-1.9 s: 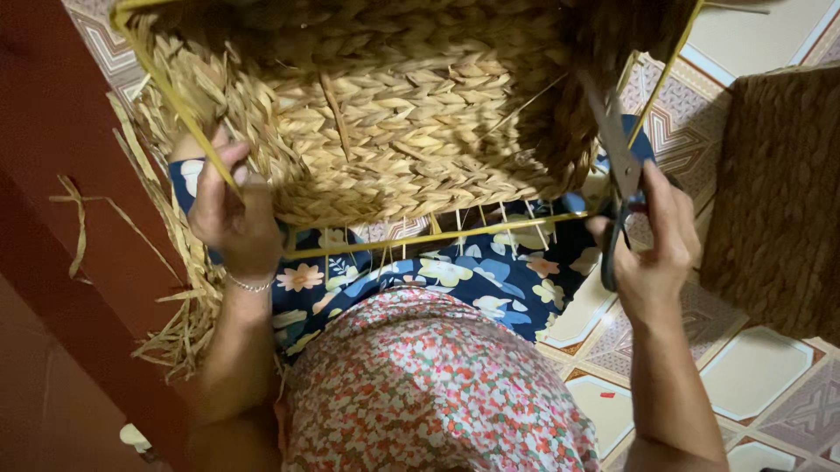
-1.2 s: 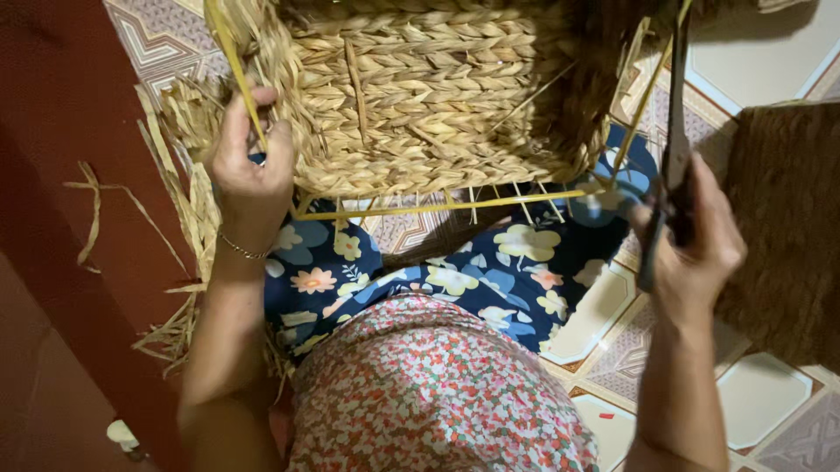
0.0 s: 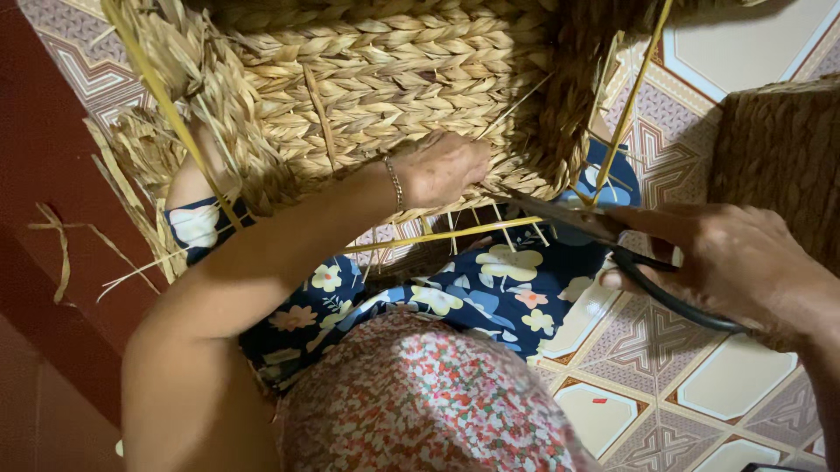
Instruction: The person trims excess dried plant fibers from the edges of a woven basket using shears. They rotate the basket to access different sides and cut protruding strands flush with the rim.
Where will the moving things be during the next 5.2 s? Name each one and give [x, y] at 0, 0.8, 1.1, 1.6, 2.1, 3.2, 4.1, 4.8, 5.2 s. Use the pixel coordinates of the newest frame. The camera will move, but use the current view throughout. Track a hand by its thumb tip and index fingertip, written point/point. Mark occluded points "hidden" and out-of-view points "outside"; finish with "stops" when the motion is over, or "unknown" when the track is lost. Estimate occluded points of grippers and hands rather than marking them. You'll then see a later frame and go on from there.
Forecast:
woven basket with yellow wire rim: [394, 92] [392, 94] [394, 92] [400, 97] [403, 97] [402, 97] [411, 95] [406, 96] [403, 92]
large black-handled shears: [606, 240] [586, 246] [605, 233] [524, 229] [505, 231] [490, 209] [493, 201] [559, 211] [541, 211]
left hand: [472, 173]/[466, 178] [443, 150]/[444, 152] [415, 158]/[423, 159] [409, 171]/[407, 181] [403, 157]/[406, 167] [390, 156]/[395, 161] [386, 160]/[390, 146] [403, 151]/[407, 152] [417, 138]/[424, 128]
right hand: [621, 279]/[639, 238] [635, 271]/[622, 233] [612, 290]/[626, 204] [545, 281]/[605, 251] [527, 264]/[556, 241] [511, 237]/[538, 217] [505, 230]/[517, 190] [567, 271]/[577, 192] [553, 263]/[558, 186]

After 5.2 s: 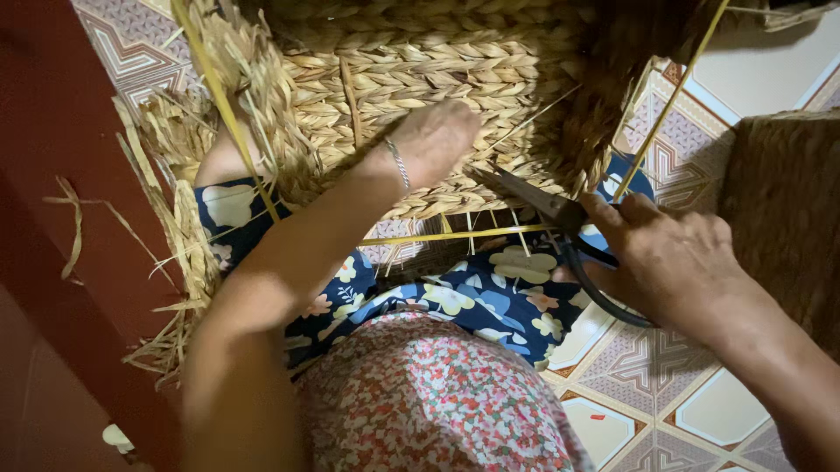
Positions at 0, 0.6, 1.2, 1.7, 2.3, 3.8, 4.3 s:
woven basket with yellow wire rim: [440, 92] [435, 94] [429, 92] [420, 83] [429, 88] [464, 90] [458, 92]
large black-handled shears: [571, 220] [577, 222] [576, 236] [665, 256] [612, 225] [529, 244] [487, 235]
left hand: [450, 138]/[457, 129] [475, 162]/[471, 165] [464, 151]/[482, 149] [556, 168]/[549, 168] [530, 145]/[531, 154] [396, 184]/[387, 183] [382, 180]/[385, 181]
right hand: [580, 272]/[590, 196] [591, 270]/[600, 213] [594, 270]/[612, 245] [657, 308]/[689, 230] [611, 263]/[646, 229] [547, 284]/[550, 206] [507, 255]/[515, 230]

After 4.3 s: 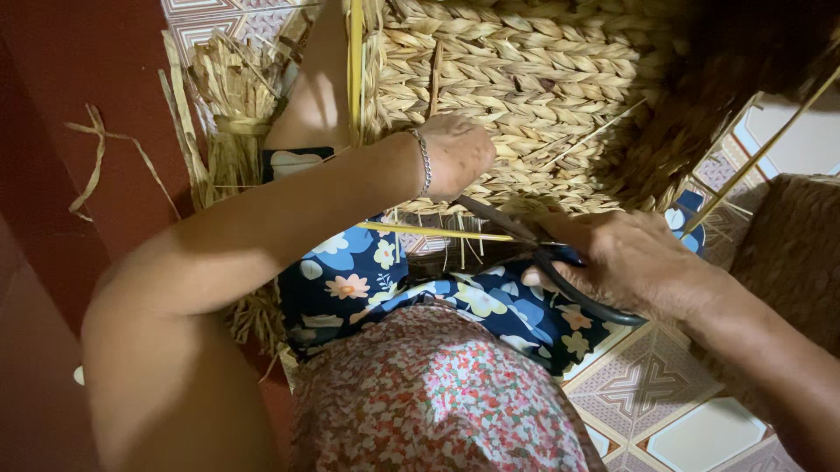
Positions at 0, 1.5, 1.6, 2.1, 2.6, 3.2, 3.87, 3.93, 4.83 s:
woven basket with yellow wire rim: [545, 98] [545, 91] [549, 92] [550, 89] [546, 91] [552, 91] [548, 87] [551, 86] [559, 79]
large black-handled shears: [541, 246] [573, 207] [580, 205] [556, 213] [540, 207] [582, 193] [568, 193] [570, 192] [581, 210]
left hand: [444, 171]/[446, 173] [433, 128]/[425, 116] [425, 130]/[417, 119] [441, 156]/[444, 152] [444, 153]/[447, 151] [433, 86]/[442, 81] [438, 85]/[437, 78] [441, 51]/[460, 27] unknown
right hand: [562, 271]/[568, 247] [597, 238]/[624, 242] [608, 226]/[629, 238] [565, 249]/[617, 235] [551, 243]/[599, 236] [576, 238]/[602, 207] [583, 228]/[595, 192] [586, 231]/[597, 178] [575, 258]/[599, 181]

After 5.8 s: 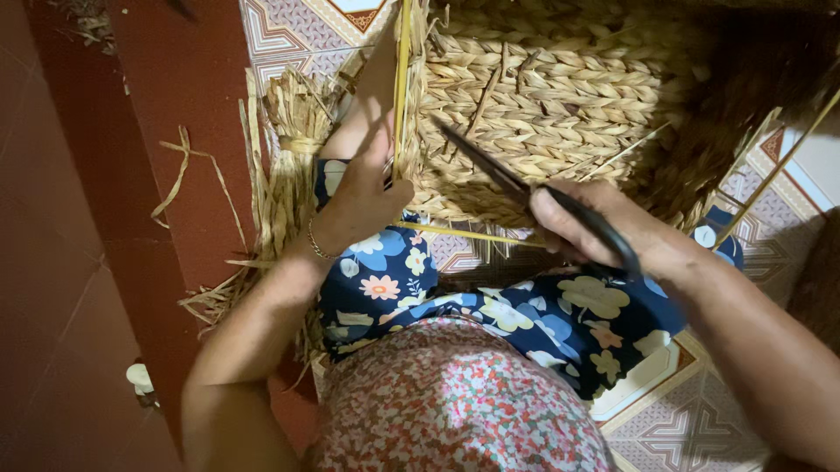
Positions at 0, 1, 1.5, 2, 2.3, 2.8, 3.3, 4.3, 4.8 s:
woven basket with yellow wire rim: [584, 108] [595, 114] [602, 120] [611, 127] [618, 121] [655, 119] [661, 119] [641, 119] [637, 115]
large black-handled shears: [532, 199] [477, 215] [469, 220] [519, 201] [505, 193] [510, 201] [509, 187] [496, 178] [495, 177]
left hand: [399, 183]/[388, 103] [416, 202]/[403, 120] [422, 200]/[408, 119] [422, 199]/[411, 121] [442, 203]/[418, 119] [489, 17]/outside outside [466, 54]/outside [462, 51]/outside
right hand: [534, 197]/[543, 237] [513, 187]/[470, 258] [478, 205]/[470, 257] [542, 194]/[506, 240] [526, 195]/[494, 249] [491, 213]/[486, 213] [496, 203]/[482, 208] [508, 175]/[485, 229] [500, 180]/[485, 221]

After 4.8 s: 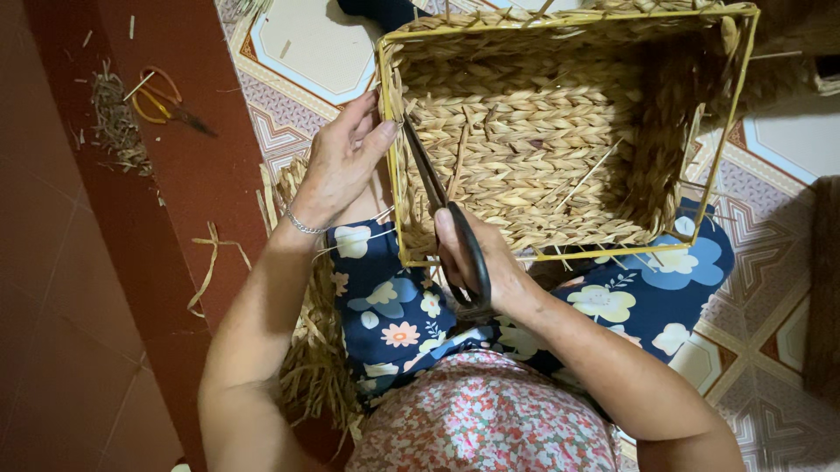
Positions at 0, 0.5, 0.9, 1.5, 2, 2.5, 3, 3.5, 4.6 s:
large black-handled shears: [442, 214] [462, 205] [465, 194] [447, 186] [436, 191] [440, 186] [511, 176] [462, 213] [439, 198]
left hand: [392, 128]/[378, 88] [393, 129]/[374, 88] [382, 109]/[376, 82] [392, 126]/[396, 94] [390, 130]/[394, 88] [387, 129]/[395, 92] [385, 128]/[392, 96] [386, 129]/[393, 96] [386, 136]/[389, 94]
right hand: [444, 215]/[448, 252] [481, 183]/[460, 224] [509, 154]/[448, 206] [472, 157]/[437, 211] [452, 169]/[442, 233] [451, 163]/[438, 210] [533, 164]/[487, 185] [480, 185]/[473, 259] [447, 171]/[441, 223]

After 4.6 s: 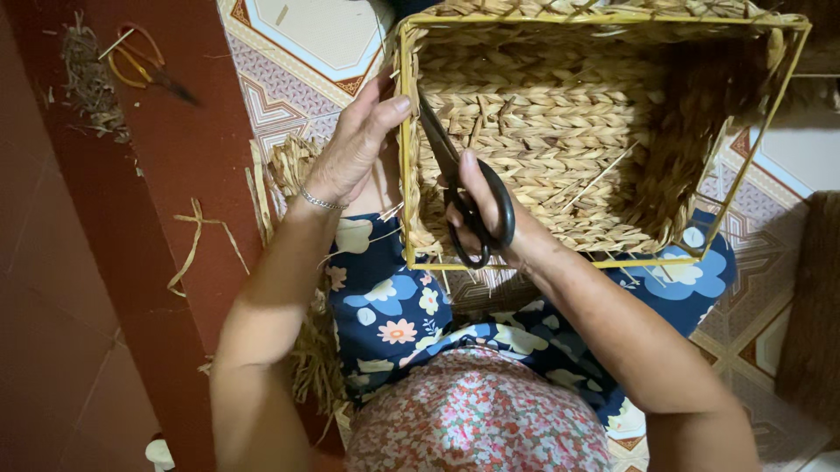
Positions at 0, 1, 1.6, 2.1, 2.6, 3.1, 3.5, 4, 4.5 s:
woven basket with yellow wire rim: [577, 138] [541, 133] [525, 137] [538, 141] [532, 139] [541, 137] [555, 141] [556, 137] [546, 127]
large black-handled shears: [454, 177] [576, 288] [545, 289] [536, 261] [510, 251] [581, 237] [758, 272] [814, 237] [707, 241]
left hand: [405, 105]/[405, 58] [390, 115]/[392, 65] [382, 110]/[401, 73] [385, 112]/[400, 77] [396, 119]/[409, 76] [392, 111]/[406, 73] [399, 107]/[387, 74] [421, 149]/[408, 80] [431, 137]/[408, 90]
right hand: [466, 148]/[453, 203] [576, 330]/[575, 268] [538, 314]/[539, 278] [536, 291]/[601, 281] [500, 278]/[539, 268] [571, 256]/[580, 232] [759, 291]/[756, 262] [786, 246]/[816, 232] [700, 271]/[715, 265]

